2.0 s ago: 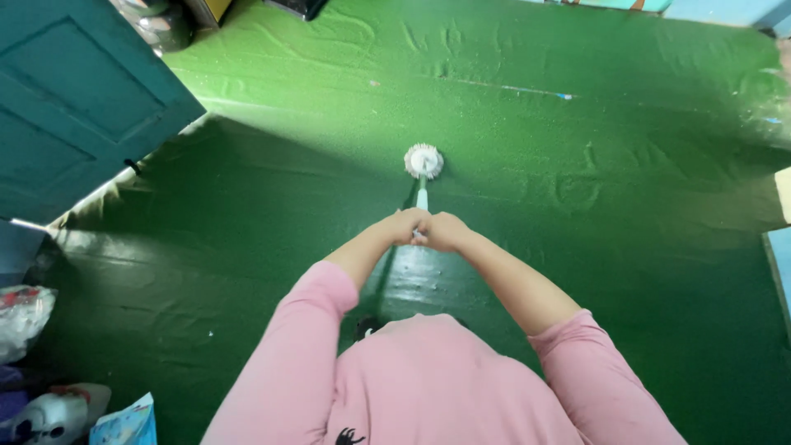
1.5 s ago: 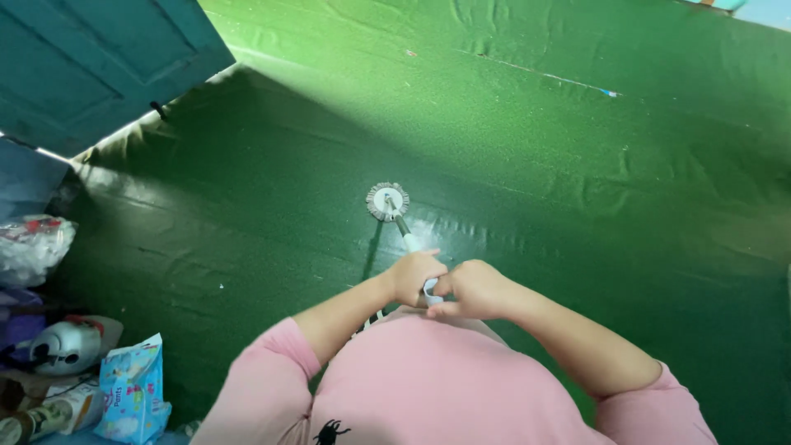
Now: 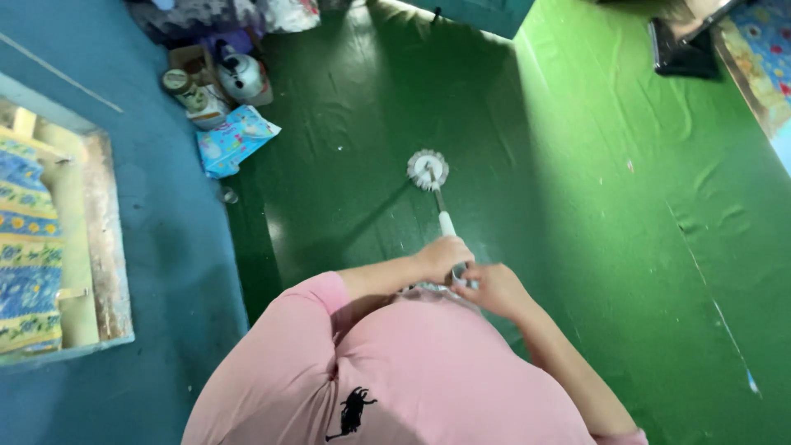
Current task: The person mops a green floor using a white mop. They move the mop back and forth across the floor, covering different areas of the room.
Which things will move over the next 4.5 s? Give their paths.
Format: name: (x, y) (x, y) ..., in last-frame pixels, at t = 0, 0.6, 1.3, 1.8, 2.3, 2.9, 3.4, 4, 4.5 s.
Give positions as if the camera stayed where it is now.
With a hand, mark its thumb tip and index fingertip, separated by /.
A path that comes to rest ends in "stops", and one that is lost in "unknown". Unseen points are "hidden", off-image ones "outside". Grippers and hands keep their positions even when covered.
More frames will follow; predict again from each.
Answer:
white mop with round head: (441, 206) (398, 210) (293, 122) (263, 74) (289, 17) (266, 22) (271, 24) (257, 18) outside
left hand: (460, 276)/(459, 272) (431, 285)/(439, 271) (214, 201)/(174, 161) (194, 119)/(132, 82) (234, 63)/(178, 34) (225, 59)/(171, 26) (200, 82)/(146, 44) (191, 70)/(140, 34) (192, 52)/(131, 24)
right hand: (455, 292)/(462, 287) (436, 299)/(442, 294) (322, 197)/(333, 194) (280, 135)/(300, 134) (323, 72)/(335, 70) (299, 73)/(320, 71) (306, 80)/(319, 80) (287, 78)/(306, 80) (282, 44)/(296, 46)

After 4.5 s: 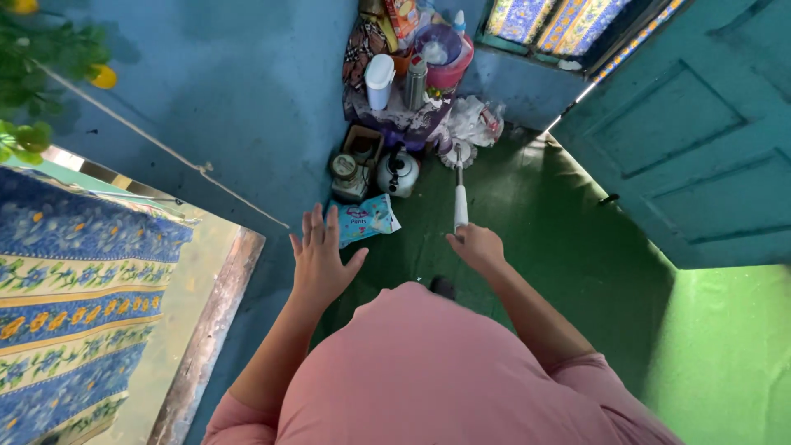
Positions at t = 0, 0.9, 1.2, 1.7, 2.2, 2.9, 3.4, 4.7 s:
white mop with round head: (460, 183) (454, 249) (490, 205) (517, 217) (508, 194) (513, 144) (504, 160) (537, 272)
left hand: (366, 251)/(332, 207) (394, 273)/(387, 222) (403, 253)/(384, 203) (439, 247)/(415, 201) (458, 214)/(447, 163) (439, 115)/(441, 67) (428, 96)/(439, 50) (474, 229)/(488, 183)
right hand: (450, 240)/(461, 244) (429, 318)/(454, 335) (467, 250)/(488, 262) (515, 274)/(529, 284) (509, 248)/(523, 261) (493, 197)/(493, 209) (470, 217)/(475, 232) (521, 306)/(524, 328)

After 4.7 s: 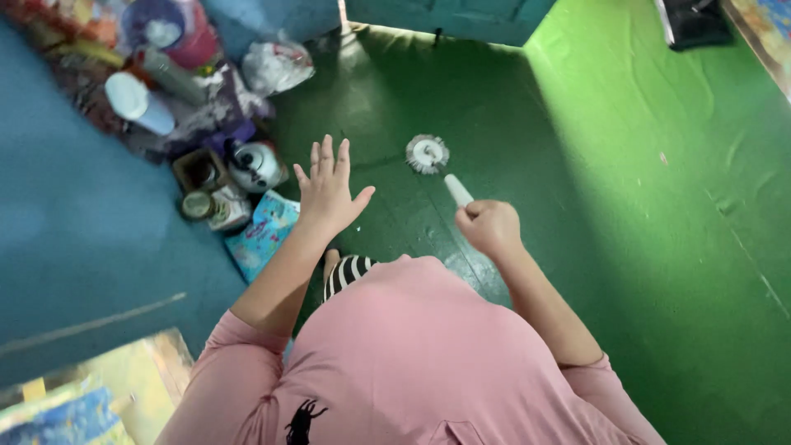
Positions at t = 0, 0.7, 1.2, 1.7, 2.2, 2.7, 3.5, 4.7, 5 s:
white mop with round head: (447, 177) (431, 175) (428, 176) (454, 249) (517, 310) (573, 373) (621, 411) outside outside
left hand: (370, 192)/(343, 144) (325, 191)/(298, 143) (326, 191)/(315, 139) (346, 214)/(356, 164) (404, 272)/(416, 224) (475, 385)/(487, 334) (540, 431)/(558, 384) outside outside
right hand: (459, 214)/(476, 227) (413, 243)/(425, 237) (367, 221)/(386, 230) (379, 303)/(389, 316) (457, 340)/(457, 362) (505, 431)/(515, 440) outside outside outside

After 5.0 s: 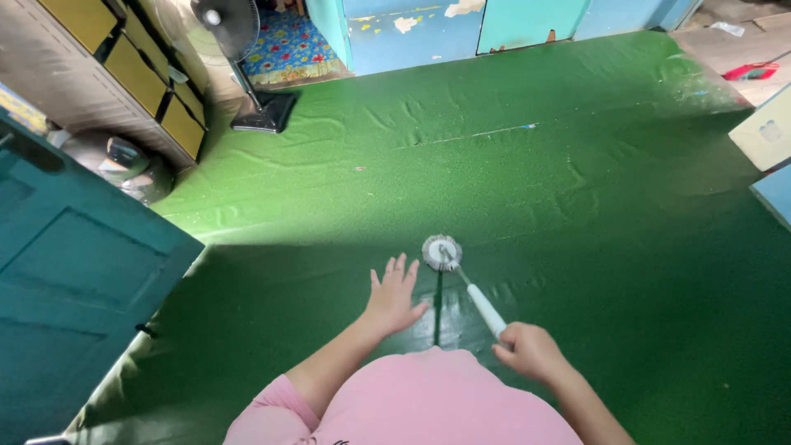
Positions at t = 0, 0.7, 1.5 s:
white mop with round head: (468, 284) (501, 232) (480, 228)
left hand: (424, 306)/(413, 262) (495, 294)/(472, 257) (488, 358)/(449, 337)
right hand: (500, 351)/(509, 355) (528, 282)/(543, 280) (490, 290)/(500, 286)

